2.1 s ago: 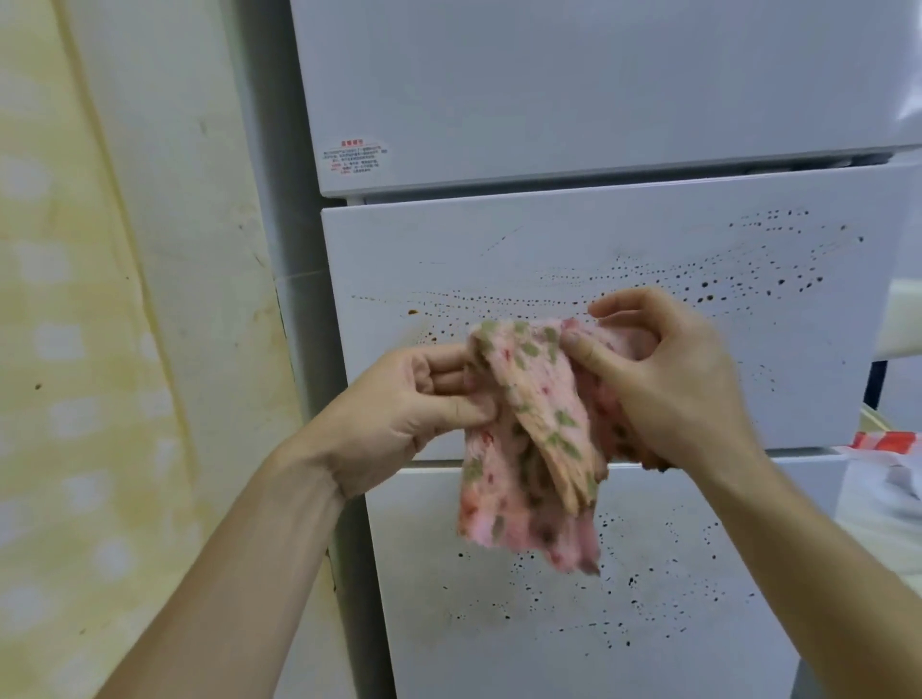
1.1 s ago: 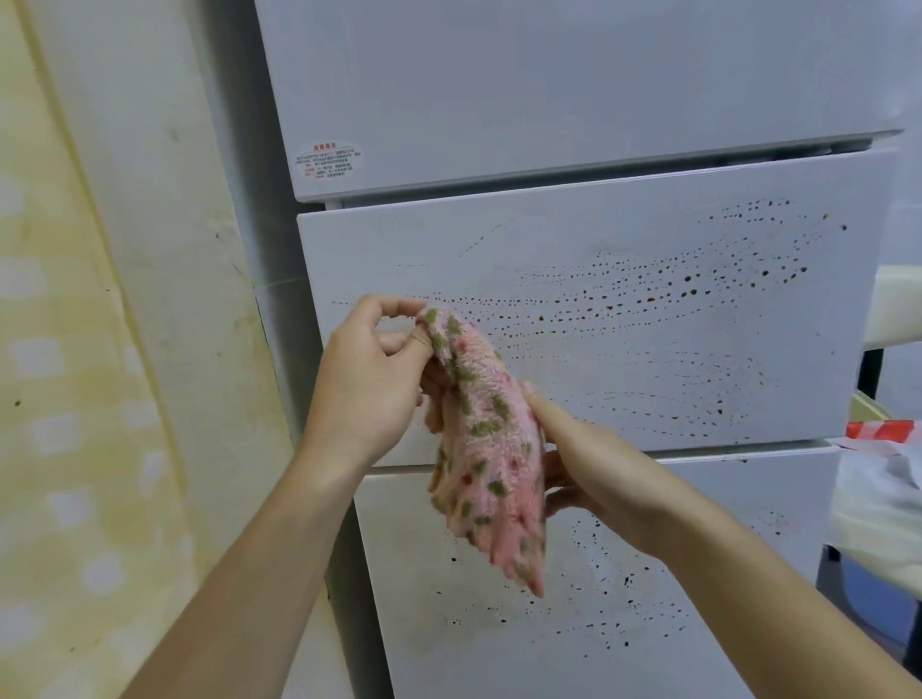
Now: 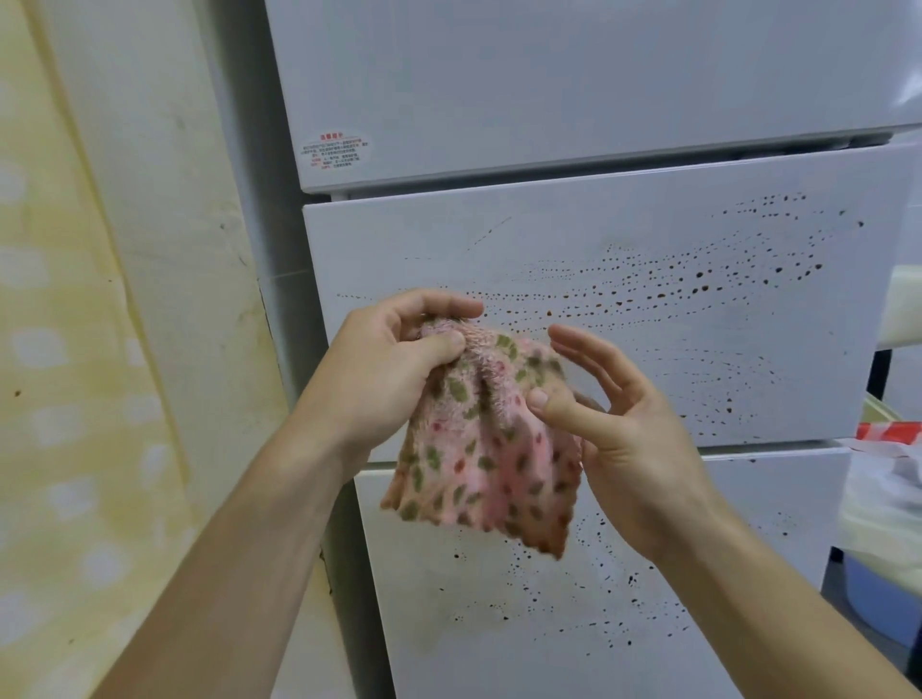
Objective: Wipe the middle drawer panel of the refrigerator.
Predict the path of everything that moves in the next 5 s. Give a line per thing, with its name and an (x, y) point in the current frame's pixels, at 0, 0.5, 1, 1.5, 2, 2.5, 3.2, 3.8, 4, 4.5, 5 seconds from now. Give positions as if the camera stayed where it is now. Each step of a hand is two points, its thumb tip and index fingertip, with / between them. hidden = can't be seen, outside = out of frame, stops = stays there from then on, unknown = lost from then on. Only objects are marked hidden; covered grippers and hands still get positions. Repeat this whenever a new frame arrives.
pink floral cleaning cloth: (486, 437) (460, 474) (481, 443) (436, 376) (395, 280) (360, 275) (352, 249) (388, 369) (398, 224) (443, 383) (433, 249)
left hand: (458, 337)/(487, 313) (456, 381)/(487, 327) (449, 364)/(438, 348) (453, 333)/(496, 321) (264, 266)/(266, 221) (238, 278)/(207, 223) (239, 280)/(205, 223) (261, 301)/(213, 237) (269, 305)/(214, 240) (296, 311)/(261, 254) (354, 293)/(338, 230)
right hand: (533, 412)/(544, 333) (455, 435)/(476, 361) (472, 400)/(516, 418) (445, 348)/(443, 304) (378, 299)/(385, 231) (322, 290)/(328, 224) (312, 269)/(309, 239) (371, 387)/(342, 337) (364, 244)/(375, 177) (462, 409)/(410, 351) (426, 255)/(418, 194)

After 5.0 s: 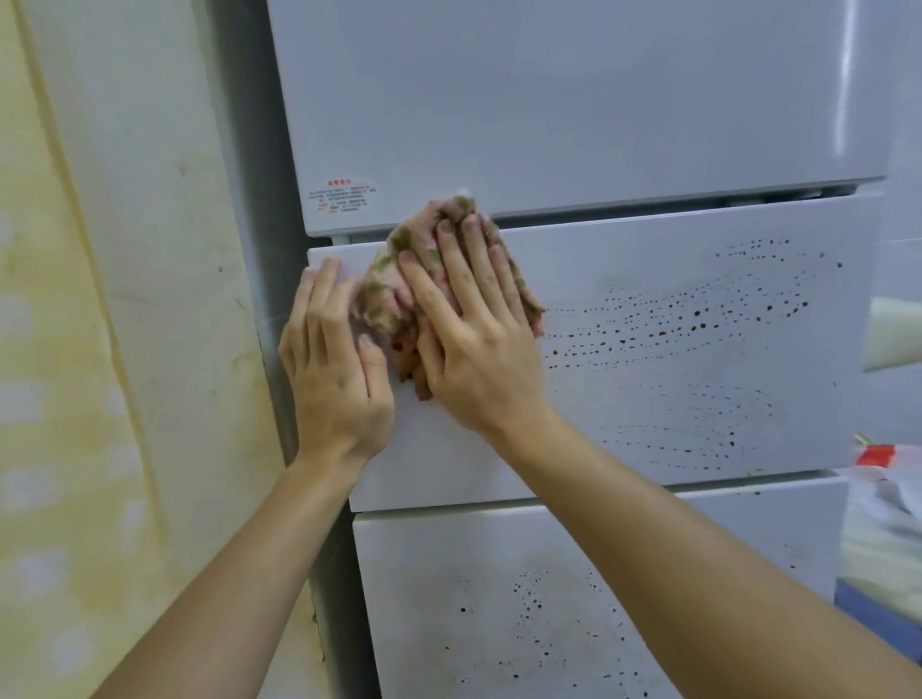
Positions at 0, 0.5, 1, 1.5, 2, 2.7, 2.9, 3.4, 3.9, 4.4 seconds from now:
pink floral cleaning cloth: (439, 291) (477, 387) (465, 333) (522, 295) (556, 440) (585, 379) (600, 438) (657, 270) (666, 410) (720, 345)
left hand: (358, 336)/(342, 273) (372, 343)/(351, 277) (374, 335)/(357, 277) (402, 336)/(374, 274) (433, 338)/(406, 276) (500, 320)/(486, 271) (510, 325)/(502, 284) (541, 314)/(543, 278) (550, 314)/(546, 267) (551, 314)/(545, 267)
right hand: (432, 297)/(425, 238) (479, 397)/(479, 336) (452, 335)/(450, 274) (503, 310)/(513, 235) (554, 444)/(556, 384) (578, 389)/(598, 329) (596, 447)/(597, 389) (667, 277)/(685, 217) (670, 406)/(668, 350) (722, 354)/(744, 299)

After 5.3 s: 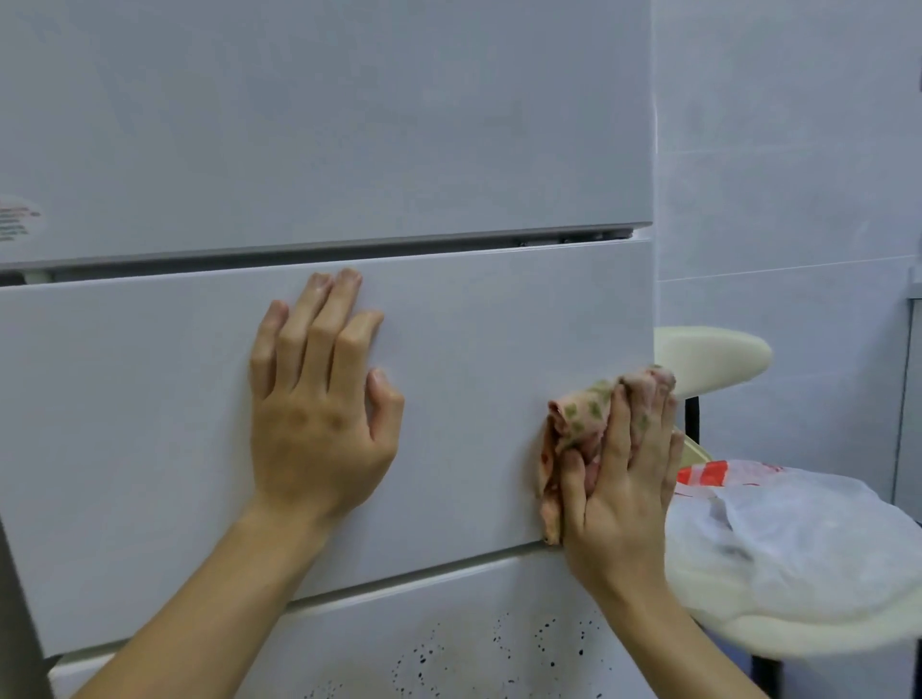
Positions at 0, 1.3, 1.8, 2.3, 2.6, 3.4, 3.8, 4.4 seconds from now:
pink floral cleaning cloth: (598, 435) (610, 280) (615, 359) (626, 451) (611, 313) (561, 410) (519, 497) (461, 423)
left hand: (368, 362)/(363, 308) (389, 369)/(364, 308) (390, 368)/(366, 305) (388, 367)/(368, 303) (389, 366)/(369, 303) (329, 383)/(316, 303) (331, 406)/(325, 327) (334, 409)/(322, 328)
right hand: (579, 443)/(633, 378) (611, 274)/(662, 240) (622, 357)/(661, 309) (632, 428)/(651, 410) (625, 299)/(665, 263) (542, 396)/(601, 346) (490, 502)/(504, 433) (439, 441)/(461, 375)

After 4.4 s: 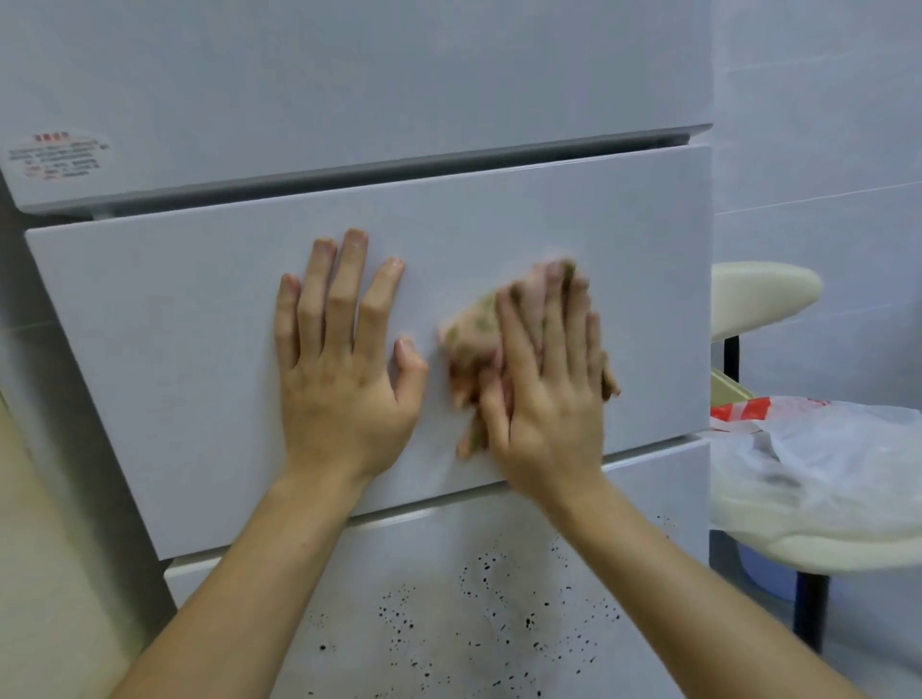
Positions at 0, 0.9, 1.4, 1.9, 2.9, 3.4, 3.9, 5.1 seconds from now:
pink floral cleaning cloth: (516, 343) (513, 410) (479, 285) (512, 307) (350, 300) (398, 327) (245, 502) (104, 269)
left hand: (394, 332)/(379, 250) (402, 337)/(380, 249) (342, 330)/(317, 248) (315, 356)/(305, 276) (199, 370)/(153, 304) (179, 381)/(151, 303) (138, 398)/(114, 322) (19, 389)/outside
right hand: (495, 362)/(515, 296) (499, 420)/(500, 357) (474, 292)/(487, 219) (509, 305)/(524, 235) (353, 320)/(349, 235) (420, 322)/(404, 257) (279, 512)/(231, 452) (93, 280)/(123, 197)

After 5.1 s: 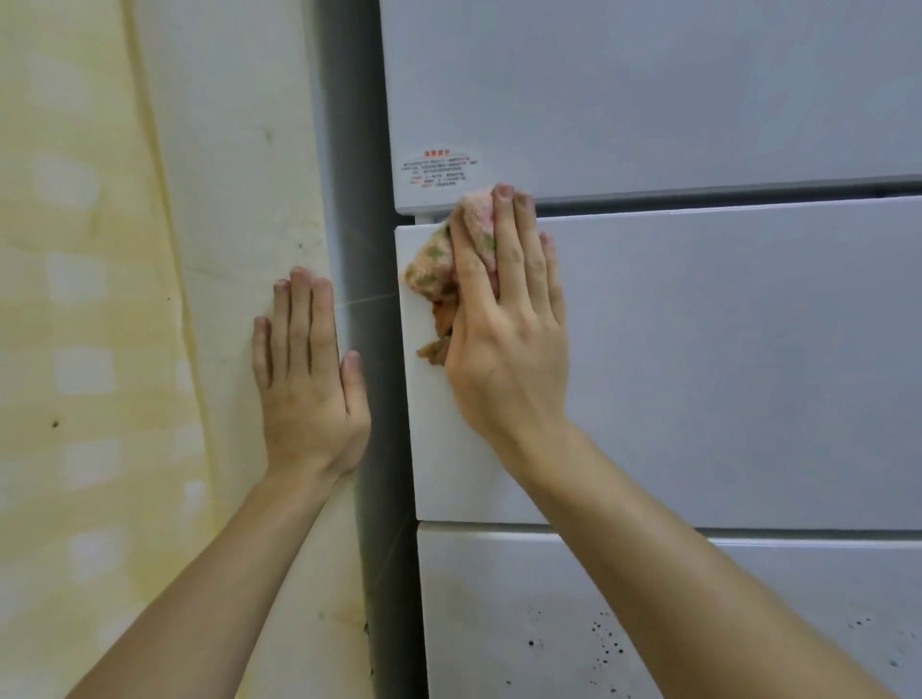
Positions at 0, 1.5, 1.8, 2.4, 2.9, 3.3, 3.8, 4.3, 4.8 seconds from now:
pink floral cleaning cloth: (461, 267) (572, 547) (664, 481) (577, 424) (506, 330) (486, 456) (456, 438) (527, 301) (647, 399)
left hand: (342, 353)/(305, 282) (533, 450)/(578, 420) (534, 389)/(526, 360) (360, 372)/(333, 316) (354, 377)/(327, 318) (343, 383)/(319, 313) (341, 381)/(319, 314) (393, 376)/(370, 301) (467, 408)/(447, 335)
right hand: (459, 275)/(485, 208) (663, 516)/(639, 500) (699, 377)/(651, 392) (532, 437)/(539, 387) (412, 356)/(430, 267) (430, 468)/(416, 404) (398, 447)/(387, 388) (476, 291)/(486, 221) (591, 379)/(598, 316)

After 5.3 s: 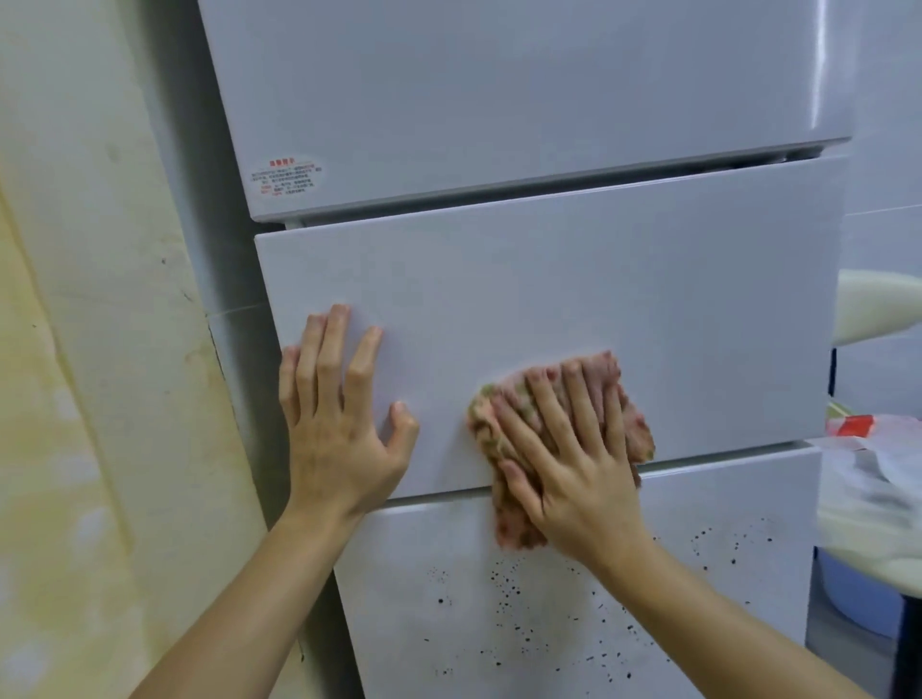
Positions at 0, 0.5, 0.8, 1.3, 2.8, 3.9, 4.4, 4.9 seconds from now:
pink floral cleaning cloth: (555, 440) (609, 276) (632, 423) (680, 260) (760, 214) (522, 411) (346, 428) (569, 377)
left hand: (394, 393)/(365, 322) (450, 388)/(434, 312) (462, 389)/(443, 314) (507, 381)/(494, 308) (534, 364)/(530, 291) (352, 413)/(336, 345) (242, 402)/(209, 340) (256, 386)/(210, 333)
right hand: (506, 443)/(505, 385) (568, 259)/(581, 194) (584, 423)/(587, 364) (641, 237)/(663, 172) (775, 167)/(809, 107) (487, 392)/(517, 334) (307, 427)/(304, 367) (549, 360)/(558, 306)

